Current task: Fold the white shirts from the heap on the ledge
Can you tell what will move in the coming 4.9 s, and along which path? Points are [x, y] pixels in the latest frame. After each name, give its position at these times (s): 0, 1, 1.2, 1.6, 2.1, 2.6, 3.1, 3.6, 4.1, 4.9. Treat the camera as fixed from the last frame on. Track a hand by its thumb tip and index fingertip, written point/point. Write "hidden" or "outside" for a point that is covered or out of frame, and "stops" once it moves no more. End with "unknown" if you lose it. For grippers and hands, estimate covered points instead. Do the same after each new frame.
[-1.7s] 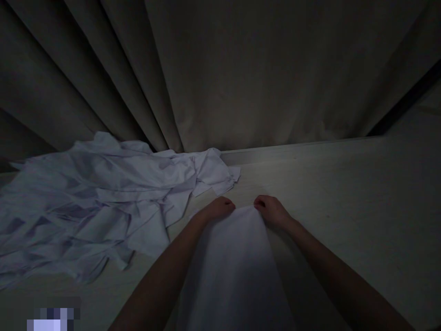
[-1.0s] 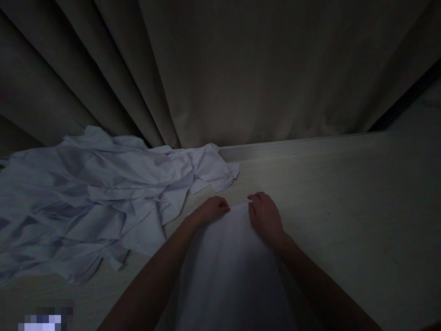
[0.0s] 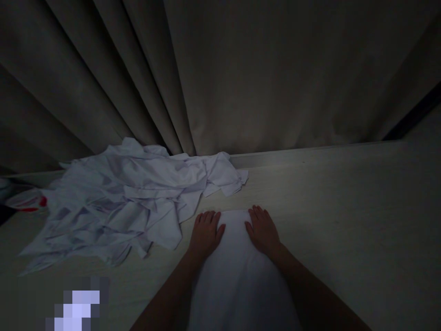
folded white shirt: [238, 265] [236, 261] [237, 262] [237, 261] [237, 263] [238, 257] [243, 258] [246, 257] stops
left hand: [224, 226]/[222, 214] [225, 227]/[222, 211] [222, 230]/[217, 214] [222, 317]/[212, 283] [227, 296]/[220, 267] [210, 217]/[214, 211] [211, 213]/[218, 210] [206, 217]/[213, 209] [197, 222]/[211, 210] [209, 218]/[216, 210]
right hand: [247, 223]/[250, 211] [232, 221]/[238, 209] [233, 222]/[239, 209] unknown

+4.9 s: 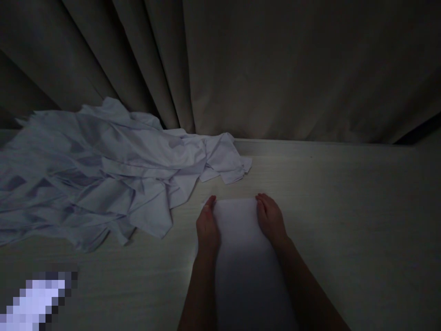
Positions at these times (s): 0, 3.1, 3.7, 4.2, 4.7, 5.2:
folded white shirt: [246, 252] [245, 272] [246, 280] [252, 293] [256, 296] [256, 296]
right hand: [259, 202]/[254, 197] [260, 245]/[265, 222] [280, 311]/[286, 277] outside outside outside

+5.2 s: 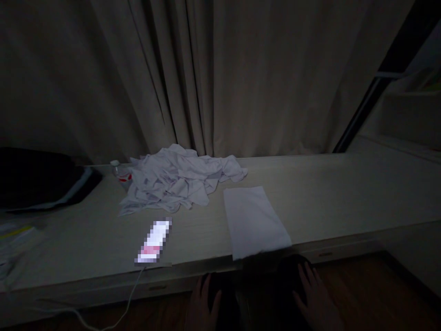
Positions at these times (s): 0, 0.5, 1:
left hand: [215, 292]/[209, 276] [219, 289]/[213, 276] [227, 274]/[221, 267]
right hand: [296, 290]/[299, 267] [290, 291]/[289, 266] [291, 294]/[287, 265]

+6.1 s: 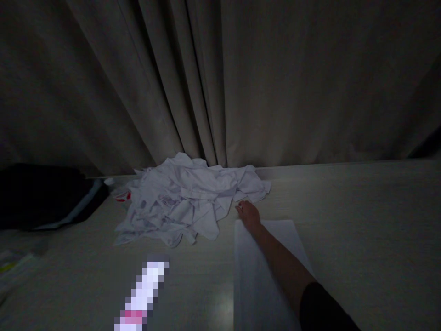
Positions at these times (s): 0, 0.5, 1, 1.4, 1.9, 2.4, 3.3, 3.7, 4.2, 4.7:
folded white shirt: [271, 268] [275, 273] [276, 288] [277, 279] [278, 285] [276, 285] [273, 276] [270, 270] [269, 268] [268, 267]
right hand: [238, 207]/[239, 207] [232, 237]/[235, 222] [275, 241]/[278, 224] [277, 246]/[278, 229] outside outside [289, 273]/[291, 252] [278, 244]/[283, 228] [276, 234]/[280, 221] [269, 227]/[268, 220]

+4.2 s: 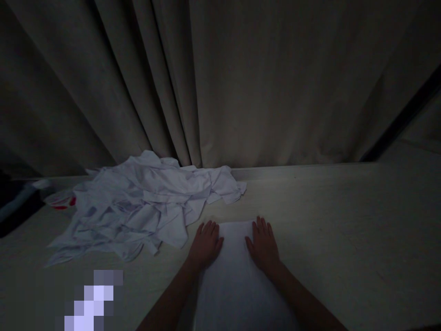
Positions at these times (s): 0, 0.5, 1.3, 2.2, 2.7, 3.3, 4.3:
folded white shirt: [237, 274] [237, 272] [236, 276] [237, 275] [238, 275] [242, 280] [244, 293]
left hand: [223, 239]/[220, 227] [226, 232]/[225, 224] [222, 224]/[220, 224] [219, 223]/[213, 228] [219, 222]/[214, 228] [212, 234]/[211, 229] [202, 309]/[196, 283]
right hand: [247, 237]/[252, 223] [241, 230]/[240, 222] [241, 223]/[242, 225] [251, 218]/[253, 222] [252, 218]/[254, 221] [260, 222]/[261, 216] [284, 290]/[282, 272]

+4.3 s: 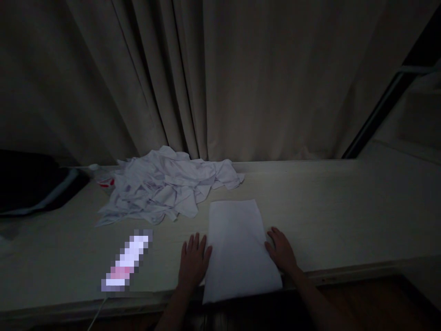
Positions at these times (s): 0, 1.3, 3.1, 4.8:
left hand: [210, 250]/[206, 237] [210, 254]/[205, 238] [203, 295]/[206, 301] unknown
right hand: [268, 243]/[268, 234] [258, 210]/[258, 212] [257, 212]/[253, 204] [208, 215]/[211, 204]

